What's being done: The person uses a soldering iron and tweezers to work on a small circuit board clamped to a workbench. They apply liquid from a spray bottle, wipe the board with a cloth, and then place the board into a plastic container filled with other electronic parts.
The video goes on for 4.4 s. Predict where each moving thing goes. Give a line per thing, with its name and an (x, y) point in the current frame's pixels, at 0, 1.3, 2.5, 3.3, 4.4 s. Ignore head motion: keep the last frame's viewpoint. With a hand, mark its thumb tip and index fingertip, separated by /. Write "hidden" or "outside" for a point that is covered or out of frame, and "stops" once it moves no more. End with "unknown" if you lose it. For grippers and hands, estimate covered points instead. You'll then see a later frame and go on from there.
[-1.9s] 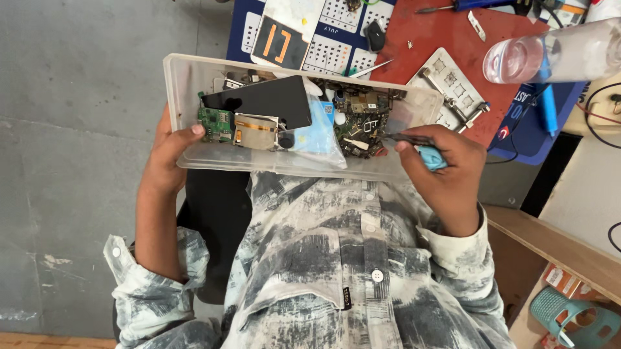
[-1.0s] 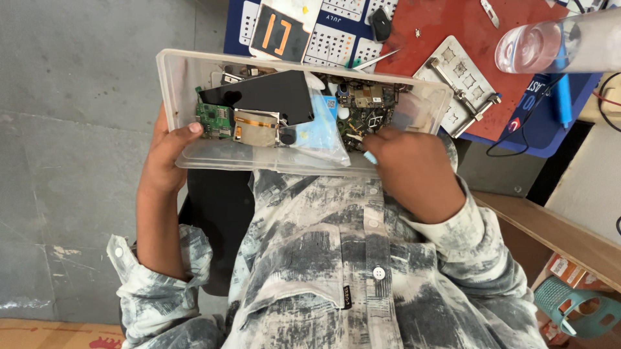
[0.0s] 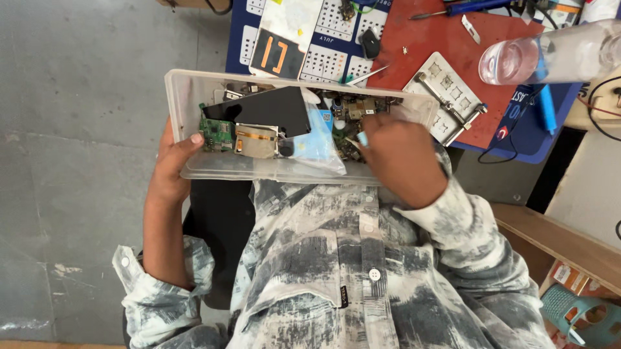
light blue cloth: (363, 140) (267, 136) (403, 119) (376, 126) (381, 145)
stack of black phone screen and phone parts: (254, 118) (229, 126) (198, 127) (211, 139) (210, 135)
left hand: (198, 137)/(199, 94) (257, 200)/(160, 99) (205, 128)/(185, 100) (214, 142)/(185, 105) (214, 138)/(185, 105)
right hand: (363, 145)/(371, 134) (246, 132)/(246, 119) (386, 133)/(350, 108) (358, 129)/(362, 113) (373, 150)/(358, 136)

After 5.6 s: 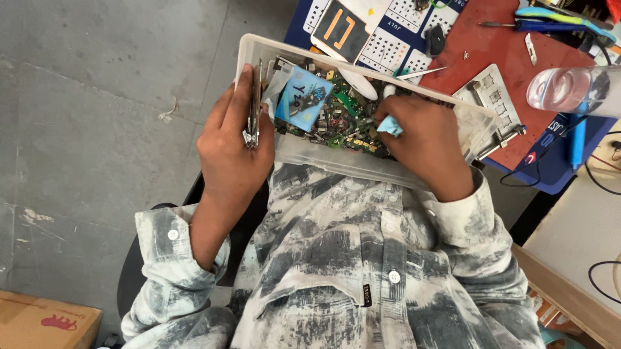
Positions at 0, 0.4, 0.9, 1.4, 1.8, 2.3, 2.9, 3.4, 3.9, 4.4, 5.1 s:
light blue cloth: (390, 126) (403, 127) (394, 119) (420, 140) (404, 128) (426, 138) (415, 144) (367, 131) (407, 143) (428, 189) (458, 163)
small dark circuit board piece: hidden hidden hidden hidden hidden hidden hidden hidden (379, 146) (408, 158) (421, 155)
right hand: (382, 132)/(381, 119) (389, 133)/(389, 114) (386, 125)/(390, 104) (411, 140)/(411, 131) (400, 132)/(389, 108) (421, 145)/(409, 117) (399, 145)/(396, 122) (359, 136)/(368, 124) (381, 142)/(393, 137) (404, 159)/(419, 163) (422, 173)/(435, 162)

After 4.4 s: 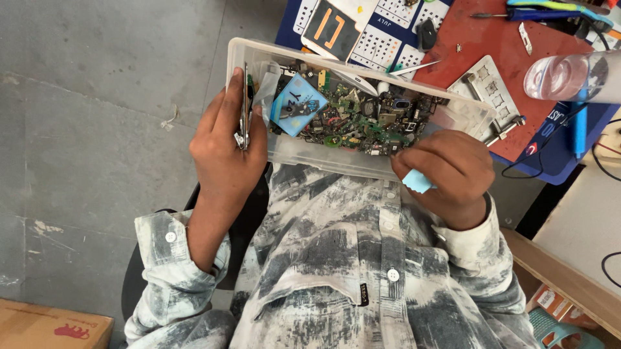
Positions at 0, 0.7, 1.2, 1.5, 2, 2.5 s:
light blue cloth: (418, 181) (447, 154) (452, 154) (442, 161) (431, 161) (385, 145)
small dark circuit board piece: (398, 152) (411, 148) (414, 147) (405, 138) (411, 132) hidden
right hand: (394, 153)/(408, 156) (412, 166)/(425, 155) (415, 163)/(428, 155) (405, 146)/(424, 147) (407, 141)/(421, 142) (381, 150)/(378, 138)

